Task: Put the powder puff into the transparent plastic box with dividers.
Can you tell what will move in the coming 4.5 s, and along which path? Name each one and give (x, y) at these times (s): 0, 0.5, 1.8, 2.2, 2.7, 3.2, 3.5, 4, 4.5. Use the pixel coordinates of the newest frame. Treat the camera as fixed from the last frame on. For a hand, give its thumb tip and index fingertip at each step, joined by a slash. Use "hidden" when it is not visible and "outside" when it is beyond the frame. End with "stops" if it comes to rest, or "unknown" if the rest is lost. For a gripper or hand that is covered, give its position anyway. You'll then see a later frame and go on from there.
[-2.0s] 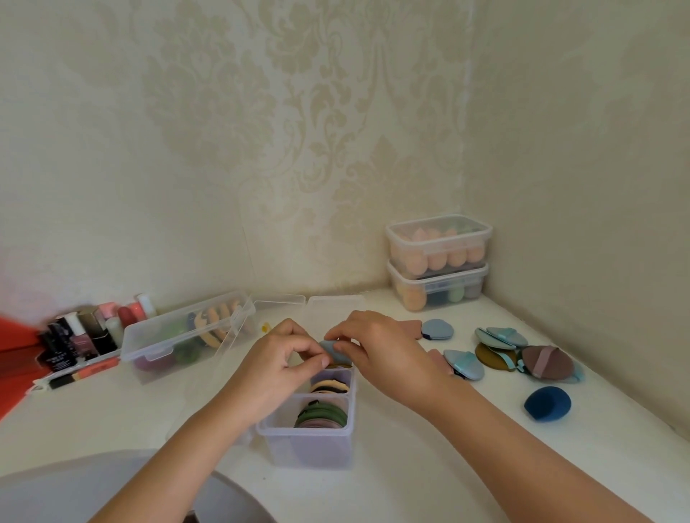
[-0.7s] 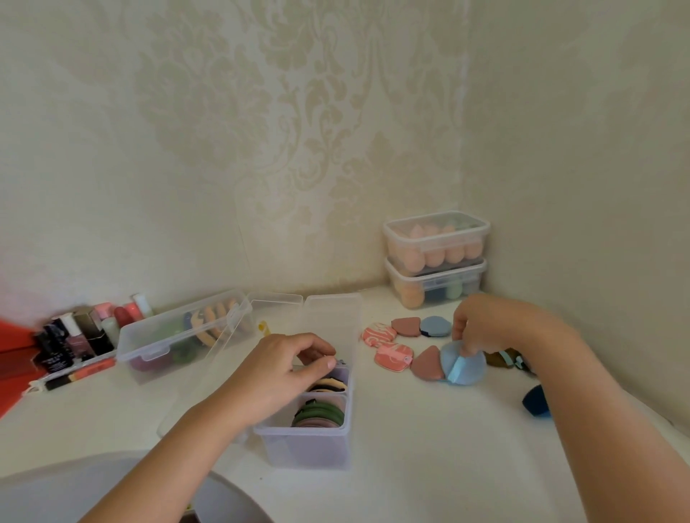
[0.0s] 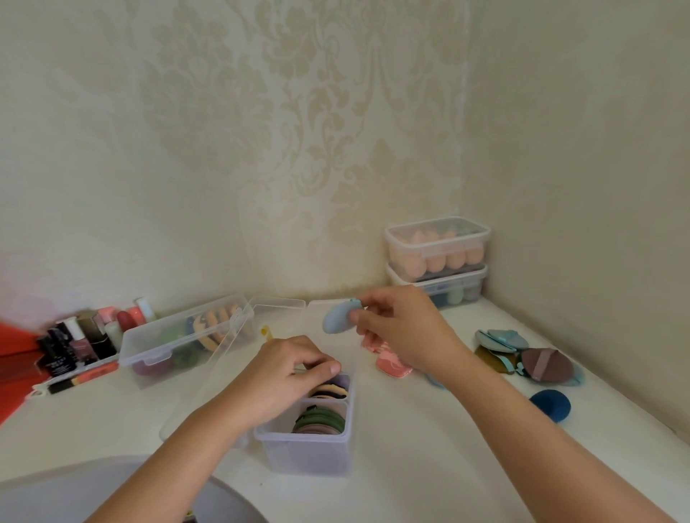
light blue puff with pale ribbon: (341, 316) (332, 348) (340, 371) (337, 368) (336, 372) (357, 364) stops
light blue round puff: (509, 338) (509, 338) (509, 338) (509, 338) (509, 338) (509, 338) (487, 339) (461, 342) (415, 335)
left hand: (339, 367)/(348, 379) (349, 369)/(345, 371) (351, 384)/(334, 383) (327, 365)/(332, 371) (331, 362)/(333, 371) (337, 366)/(333, 352) (342, 358)/(343, 360) (362, 342)/(360, 352) (353, 328)/(365, 341)
right hand: (353, 316)/(346, 314) (336, 332)/(340, 338) (349, 361)/(349, 352) (359, 349)/(351, 350) (355, 355)/(346, 353) (420, 300)/(430, 319) (465, 343)/(486, 342) (470, 324)/(468, 320) (423, 308)/(417, 311)

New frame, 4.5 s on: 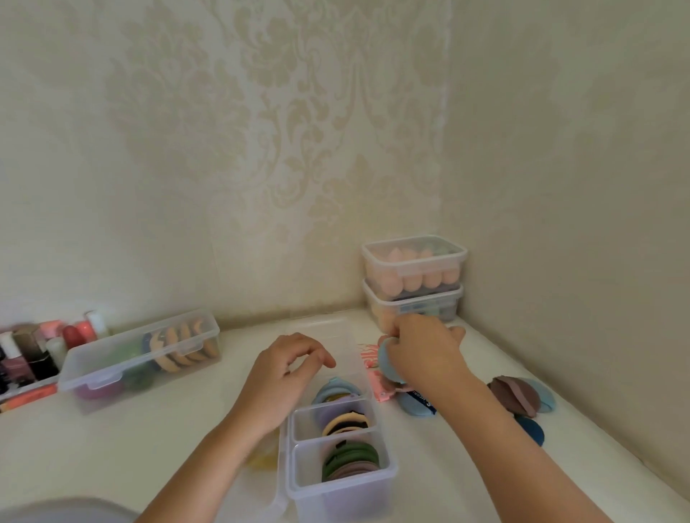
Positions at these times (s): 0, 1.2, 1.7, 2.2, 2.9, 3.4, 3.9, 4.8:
light blue round puff: (389, 359) (336, 346) (341, 370) (343, 381) (343, 381) (343, 381) hidden hidden
small light blue puff: hidden hidden hidden (385, 367) (337, 353) (339, 362) (340, 372) hidden
grey-blue round puff: (423, 375) (423, 375) (423, 375) (423, 375) (423, 375) (423, 375) (423, 375) (428, 354)
left hand: (325, 351)/(337, 366) (328, 360)/(335, 346) (328, 353)/(339, 366) (328, 355)/(339, 354) (326, 360)/(343, 370) (328, 362)/(340, 371) (324, 357)/(342, 354) (344, 363)/(343, 372)
right hand: (398, 330)/(393, 332) (347, 327)/(340, 330) (346, 346)/(347, 349) (377, 371)/(388, 360) (347, 338)/(339, 334) (342, 349)/(334, 349) (347, 346)/(337, 360) (438, 342)/(439, 326)

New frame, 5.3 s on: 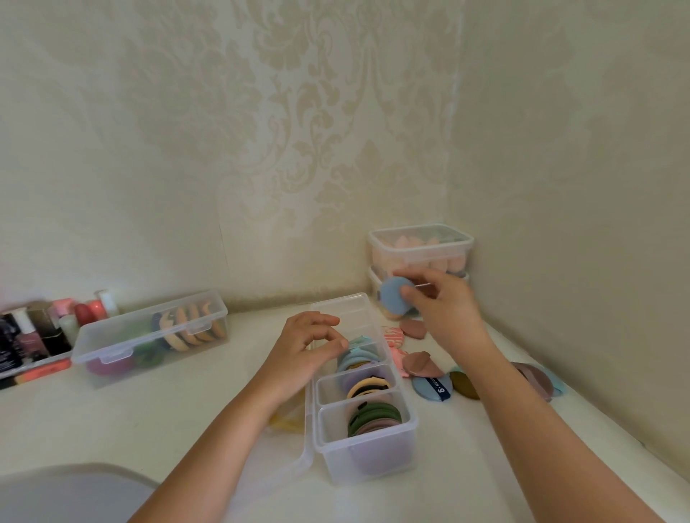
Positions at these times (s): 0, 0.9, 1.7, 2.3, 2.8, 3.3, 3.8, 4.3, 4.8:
grey-blue round puff: (396, 295) (358, 344) (363, 350) (364, 350) hidden hidden hidden hidden hidden
blue puff with black ribbon: (432, 386) (432, 386) (432, 386) (438, 388) (444, 347) (357, 327) (356, 341) (364, 352) hidden
light blue teardrop puff: (556, 383) (556, 383) (556, 383) (556, 383) (556, 383) (556, 383) (556, 383) (556, 383) (511, 351)
left hand: (345, 343)/(348, 352) (354, 343)/(355, 351) (353, 342)/(356, 339) (352, 338)/(353, 351) (345, 337)/(357, 349) (343, 342)/(358, 345) (345, 342)/(357, 351) (345, 340)/(364, 341) (342, 342)/(365, 341)
right hand: (406, 285)/(393, 268) (352, 327)/(342, 325) (378, 332)/(352, 345) (418, 408)/(434, 366) (432, 333)/(452, 337) (368, 312)/(362, 313) (370, 332)/(352, 329) (402, 309)/(385, 317) (528, 355)/(515, 354)

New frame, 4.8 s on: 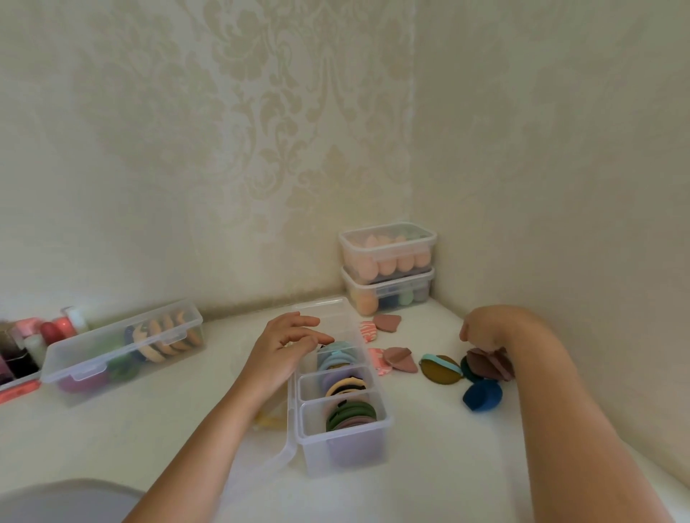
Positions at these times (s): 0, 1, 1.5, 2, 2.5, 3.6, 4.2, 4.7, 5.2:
light blue teardrop puff: (471, 338) (385, 286) (358, 294) (335, 295) (326, 326) (334, 343) (302, 356) stops
olive puff with blue ribbon: (440, 369) (440, 369) (440, 369) (440, 369) (440, 369) (440, 369) (402, 377) (399, 372) (319, 308)
transparent plastic box with dividers: (337, 395) (337, 395) (337, 395) (337, 395) (337, 395) (337, 395) (302, 409) (312, 414) (318, 420)
left hand: (316, 340)/(337, 338) (315, 339)/(337, 338) (316, 339)/(337, 339) (316, 338)/(339, 338) (318, 340)/(336, 340) (333, 336)/(328, 341) (285, 345)/(289, 350) (299, 350)/(313, 353) (311, 354)/(307, 334)
right hand: (487, 338)/(477, 339) (395, 274)/(387, 260) (377, 273)/(365, 270) (346, 292)/(332, 287) (331, 310)/(327, 304) (341, 316)/(346, 312) (398, 373)/(404, 354) (402, 379)/(384, 334) (332, 297)/(326, 294)

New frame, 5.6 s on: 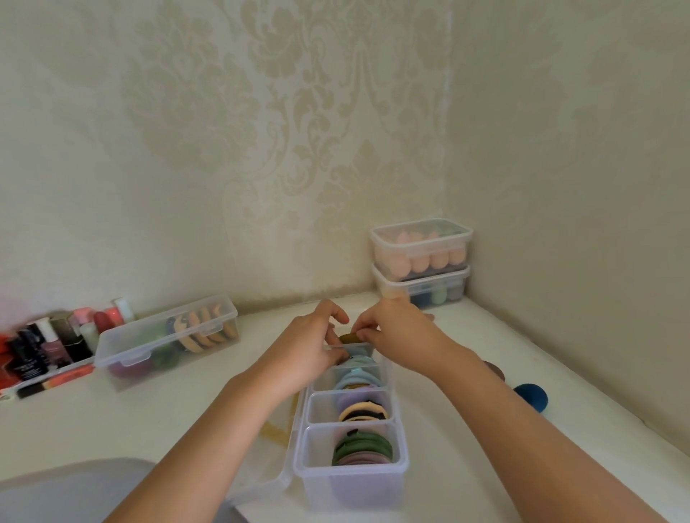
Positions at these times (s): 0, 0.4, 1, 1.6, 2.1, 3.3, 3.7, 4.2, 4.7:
dark green puff with blue ribbon: (474, 388) (474, 388) (474, 388) (474, 388) (457, 369) (357, 332) (363, 342) stops
mauve-brown round puff: (494, 371) (494, 371) (466, 371) (436, 350) (431, 364) (431, 364) (431, 364) (431, 364) (434, 352)
left hand: (348, 351)/(349, 322) (349, 351)/(363, 342) (346, 350)/(360, 345) (347, 348)/(361, 342) (348, 348)/(362, 342) (351, 352)/(352, 345) (352, 352)/(359, 344) (350, 351)/(368, 341) (351, 350)/(366, 342)
right hand: (364, 326)/(349, 330) (401, 315)/(390, 319) (482, 404)/(471, 369) (442, 364)/(431, 343) (457, 353)/(450, 357) (357, 321)/(351, 322) (366, 329)/(364, 341) (440, 340)/(448, 330) (417, 350)/(415, 335)

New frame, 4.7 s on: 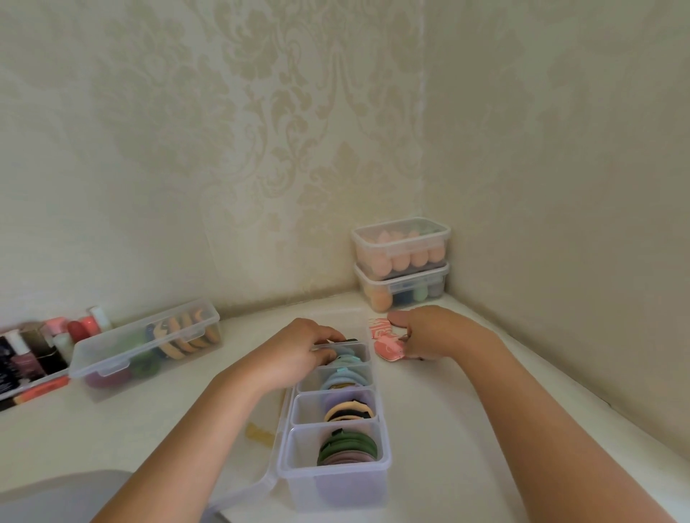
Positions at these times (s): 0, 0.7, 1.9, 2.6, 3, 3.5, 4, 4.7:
mauve-brown round puff: (414, 347) (340, 330) (353, 348) (353, 349) (353, 349) (353, 349) (353, 349) hidden
dusty pink triangular puff with ribbon: (417, 349) (417, 349) (417, 349) (416, 349) (428, 350) (348, 308) (351, 340) (363, 321)
left hand: (334, 350)/(349, 341) (335, 352)/(354, 345) (342, 358)/(356, 341) (345, 354)/(358, 337) (344, 358)/(357, 344) (349, 360)/(359, 345) (348, 356)/(351, 341) (359, 336)/(366, 348)
right hand: (399, 347)/(397, 332) (346, 327)/(337, 322) (360, 330)/(350, 337) (411, 367)/(400, 336) (428, 345)/(425, 335) (351, 306)/(345, 301) (345, 325)/(336, 327) (355, 312)/(366, 326)

